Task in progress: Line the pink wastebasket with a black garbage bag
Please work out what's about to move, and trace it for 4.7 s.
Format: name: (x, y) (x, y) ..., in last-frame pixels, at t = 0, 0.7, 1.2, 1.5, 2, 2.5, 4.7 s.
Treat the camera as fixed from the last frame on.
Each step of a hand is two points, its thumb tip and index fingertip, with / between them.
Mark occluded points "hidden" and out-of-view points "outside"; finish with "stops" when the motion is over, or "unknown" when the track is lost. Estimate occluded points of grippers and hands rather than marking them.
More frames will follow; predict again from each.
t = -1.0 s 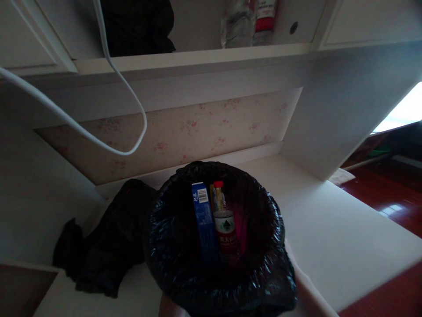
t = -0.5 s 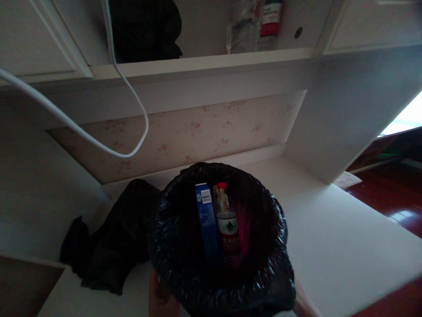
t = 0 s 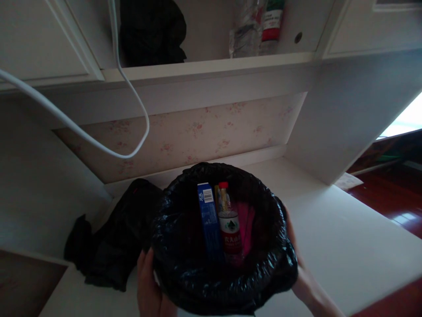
black garbage bag filled with trash: (223, 240) (224, 229) (225, 227) (218, 217) (217, 203) (222, 198) hidden
pink plastic wastebasket: (245, 231) (243, 227) (244, 213) (234, 259) (223, 236) (220, 239) (208, 200)
left hand: (168, 263)/(155, 242) (170, 259)/(164, 242) (167, 242)/(164, 239) (160, 222)/(154, 219) (170, 182)/(167, 177) (180, 176)/(176, 160) (182, 230)/(187, 218)
right hand: (278, 246)/(281, 210) (283, 221)/(271, 191) (289, 211)/(273, 190) (267, 186)/(260, 173) (234, 156)/(231, 151) (286, 179)/(244, 146) unknown

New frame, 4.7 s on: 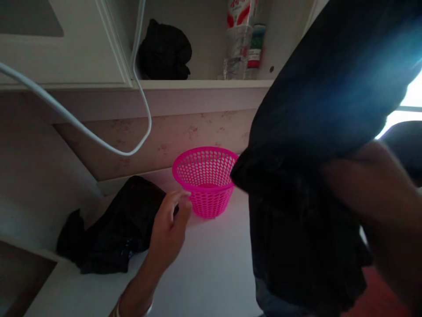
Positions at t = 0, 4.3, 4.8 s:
black garbage bag filled with trash: hidden (213, 259) (228, 275)
left hand: (187, 203)/(190, 196) (69, 277)/(95, 257) (237, 286)/(217, 222)

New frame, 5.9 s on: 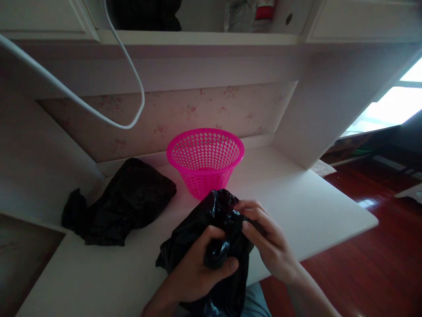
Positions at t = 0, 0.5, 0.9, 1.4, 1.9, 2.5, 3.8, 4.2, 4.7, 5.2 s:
black garbage bag filled with trash: (208, 247) (210, 250) (207, 245) (210, 242) (212, 242) (211, 229) (283, 246) (328, 206) (286, 188) (282, 193)
left hand: (236, 265)/(223, 249) (253, 311)/(227, 307) (220, 291)/(237, 288) (209, 248)/(222, 240) (219, 228)/(218, 222) (165, 213)/(166, 214) (237, 265)/(233, 243) unknown
right hand: (242, 225)/(235, 224) (230, 226)/(224, 234) (225, 222)/(223, 235) (235, 238)/(231, 236) (229, 246)/(226, 247) (274, 220)/(268, 230) (285, 239)/(279, 221) (317, 177)/(324, 180) (274, 164)/(280, 167) unknown

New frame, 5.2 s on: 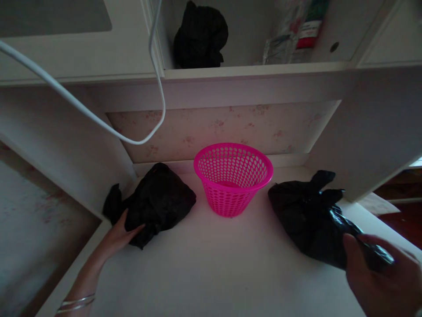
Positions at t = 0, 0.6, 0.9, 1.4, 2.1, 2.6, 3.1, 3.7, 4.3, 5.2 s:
empty black garbage bag: (155, 204) (174, 240) (185, 249) (181, 260) (207, 259) (231, 253) (205, 271) (218, 260) (239, 267) (246, 256)
left hand: (141, 221)/(131, 209) (166, 250)/(169, 230) (164, 272)/(148, 232) (133, 290)/(119, 272) outside/(195, 270) (181, 250)/(184, 234) (167, 240)/(169, 219) (177, 240)/(177, 220) (160, 264)/(163, 232) (152, 268)/(150, 250)

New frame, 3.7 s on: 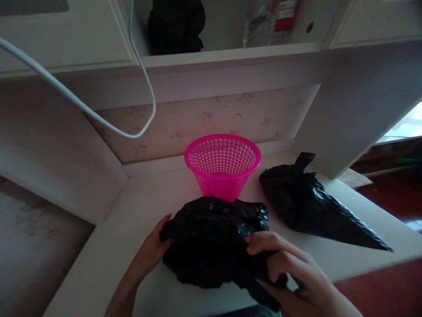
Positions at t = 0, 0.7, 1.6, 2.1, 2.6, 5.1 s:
empty black garbage bag: (214, 245) (232, 247) (239, 239) (234, 235) (229, 230) (236, 92)
left hand: (174, 233)/(172, 215) (157, 257)/(158, 227) (149, 262)/(146, 246) unknown
right hand: (265, 273)/(274, 286) (328, 255)/(349, 194) unknown

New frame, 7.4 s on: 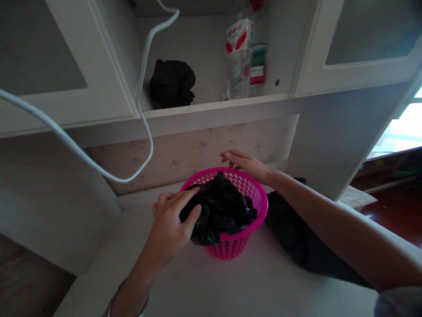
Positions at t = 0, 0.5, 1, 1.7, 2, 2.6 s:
empty black garbage bag: (218, 210) (222, 199) (219, 201) (223, 205) (233, 206) (232, 202)
left hand: (196, 203)/(200, 188) (183, 207)/(192, 201) (164, 217)/(170, 225) (188, 229)/(197, 213) (180, 229)/(196, 217) (173, 206)/(184, 205)
right hand: (221, 161)/(214, 160) (252, 171)/(249, 163) (270, 167)/(269, 146) (250, 207)/(262, 212) (288, 229)/(297, 240) (275, 227)/(282, 238)

